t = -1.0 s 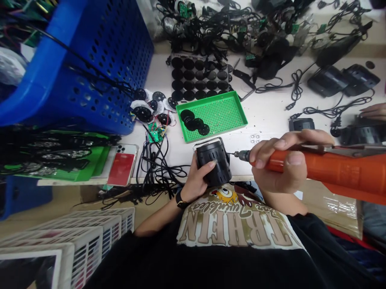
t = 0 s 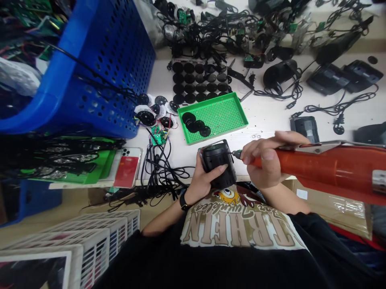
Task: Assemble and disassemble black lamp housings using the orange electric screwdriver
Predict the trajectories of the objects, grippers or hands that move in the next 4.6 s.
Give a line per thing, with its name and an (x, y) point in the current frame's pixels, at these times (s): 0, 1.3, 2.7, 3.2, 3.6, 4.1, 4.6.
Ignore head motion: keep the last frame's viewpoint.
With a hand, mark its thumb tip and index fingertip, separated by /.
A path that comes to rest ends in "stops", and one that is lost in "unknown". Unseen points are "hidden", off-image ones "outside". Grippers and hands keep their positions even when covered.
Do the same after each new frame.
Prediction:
orange electric screwdriver: (323, 166) (319, 179) hidden (312, 196) (313, 191) (325, 174) (295, 101)
black housing half with bracket: (218, 165) (222, 166) (222, 161) (223, 158) (223, 158) (223, 158) (233, 174)
left hand: (226, 166)/(213, 150) (229, 166)/(217, 150) (214, 154)/(218, 148) (216, 152)/(219, 145) (216, 155)/(218, 145) (216, 163)/(211, 141) (233, 181)/(227, 149)
right hand: (260, 154)/(252, 143) (270, 171)/(300, 144) unknown

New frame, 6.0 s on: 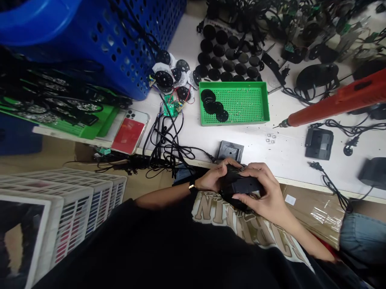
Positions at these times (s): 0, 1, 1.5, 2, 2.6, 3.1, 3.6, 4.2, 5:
orange electric screwdriver: (344, 100) (344, 100) (344, 100) (344, 100) (344, 100) (344, 100) (370, 56) (385, 153) outside
black housing half with bracket: (240, 186) (236, 173) (237, 178) (238, 176) (238, 178) (233, 174) (223, 170) (224, 164) (224, 163)
left hand: (226, 165)/(237, 169) (221, 144)/(234, 150) (223, 149)/(239, 158) (225, 146)/(240, 154) (228, 145)/(240, 155) (221, 143)/(234, 151) (209, 140)/(224, 148) (212, 137)/(225, 144) (211, 137)/(224, 144)
right hand: (234, 194)/(240, 175) (236, 199)/(254, 148) (239, 197)/(239, 156) (240, 194)/(242, 154) (243, 196)/(240, 158) (244, 198)/(262, 145) (315, 69)/(350, 49) (354, 135)/(361, 95) (350, 142)/(377, 115)

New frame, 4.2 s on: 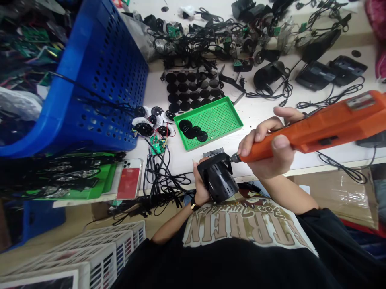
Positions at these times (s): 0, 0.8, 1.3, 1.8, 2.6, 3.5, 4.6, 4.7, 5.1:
orange electric screwdriver: (317, 131) (314, 133) (280, 109) (271, 87) stops
black housing half with bracket: (218, 178) (219, 178) (221, 174) (240, 177) (271, 145) stops
black housing half shell: hidden hidden hidden hidden (211, 166) (243, 162) (242, 159) stops
white LED module with wired circuit board: hidden hidden hidden hidden (209, 169) (245, 166) (242, 161) stops
left hand: (195, 160)/(211, 161) (194, 161)/(211, 161) (199, 155)/(225, 159) (221, 151)/(234, 155) (191, 147)/(204, 148) (231, 147)/(238, 146) (242, 178)/(241, 143) (240, 177)/(242, 140) (240, 175)/(241, 139)
right hand: (277, 130)/(281, 92) (272, 138)/(284, 110) (253, 121)/(272, 98) (243, 200)/(250, 151) (253, 166)/(262, 142) (254, 162)/(251, 164) (252, 160)/(250, 160) stops

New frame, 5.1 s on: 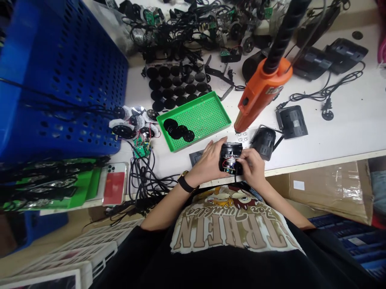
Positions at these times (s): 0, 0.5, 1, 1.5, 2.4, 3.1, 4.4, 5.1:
black housing half shell: (231, 158) (236, 152) (234, 156) stops
white LED module with wired circuit board: (230, 162) (237, 165) (235, 176) (222, 203) (243, 169) (247, 171) (199, 183) (202, 172)
black perforated disc: hidden (239, 159) (236, 169) (225, 199) (243, 165) (248, 165) (198, 176) (202, 166)
left hand: (229, 175)/(229, 138) (237, 187)/(231, 146) (237, 186)/(230, 165) (219, 209)/(220, 196) (239, 169)/(236, 168) (245, 175)/(240, 166) (193, 191)/(198, 175) (200, 177)/(201, 165)
right hand: (240, 157)/(239, 161) (249, 171)/(245, 174) (249, 184)/(256, 174) (245, 219)/(252, 189) (294, 171)/(281, 162) (286, 181)/(277, 177) (203, 179)/(198, 175) (208, 171)/(205, 163)

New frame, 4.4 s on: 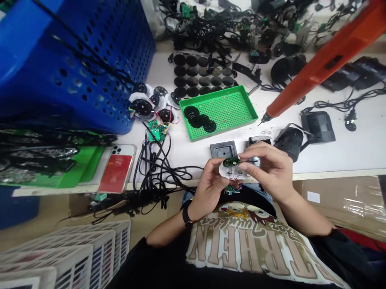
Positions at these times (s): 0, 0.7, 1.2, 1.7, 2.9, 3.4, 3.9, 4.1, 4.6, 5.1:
orange electric screwdriver: (329, 61) (329, 61) (329, 61) hidden (310, 119) (287, 136) (269, 144) (271, 145) (313, 136) (385, 89)
white LED module with wired circuit board: (232, 171) (233, 161) (222, 156) (227, 153) (228, 154) (228, 155) (230, 156) (229, 156) (229, 154) (227, 152)
black perforated disc: (232, 162) (235, 151) (227, 154) (231, 151) (228, 151) (227, 150) (227, 152) (227, 152) (228, 152) (218, 139)
left hand: (225, 179)/(226, 164) (231, 165)/(228, 154) (233, 164)/(221, 146) (228, 160)/(226, 147) (234, 158)/(230, 142) (233, 157)/(231, 144) (235, 157)/(231, 145) (235, 157)/(232, 145) (237, 158)/(230, 143) (224, 146)/(221, 129)
right hand: (237, 167)/(238, 159) (241, 159)/(242, 148) (255, 136)/(265, 118) unknown

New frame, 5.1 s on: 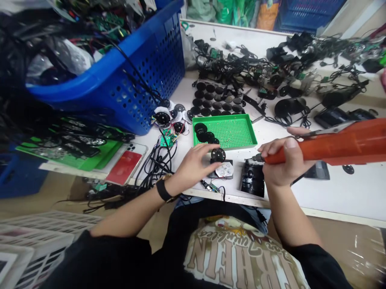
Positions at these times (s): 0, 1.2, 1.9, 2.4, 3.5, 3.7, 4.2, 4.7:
orange electric screwdriver: (332, 145) (293, 106) (302, 150) (303, 159) (285, 158) (286, 164) (286, 164) (280, 162)
black perforated disc: (218, 156) (224, 138) (218, 135) stops
left hand: (222, 164)/(222, 148) (228, 141)/(230, 142) (225, 179)/(224, 164) (222, 168)/(220, 169) (213, 182)/(231, 166) (222, 177)/(229, 169) (236, 169)/(221, 170) (232, 169)/(220, 167)
right hand: (287, 139)/(287, 146) (257, 112)/(263, 109) (259, 152)/(263, 143) (263, 160)/(266, 150) (247, 160)/(251, 150) (252, 162)/(256, 153) (255, 163)/(258, 153) (249, 162)/(252, 156)

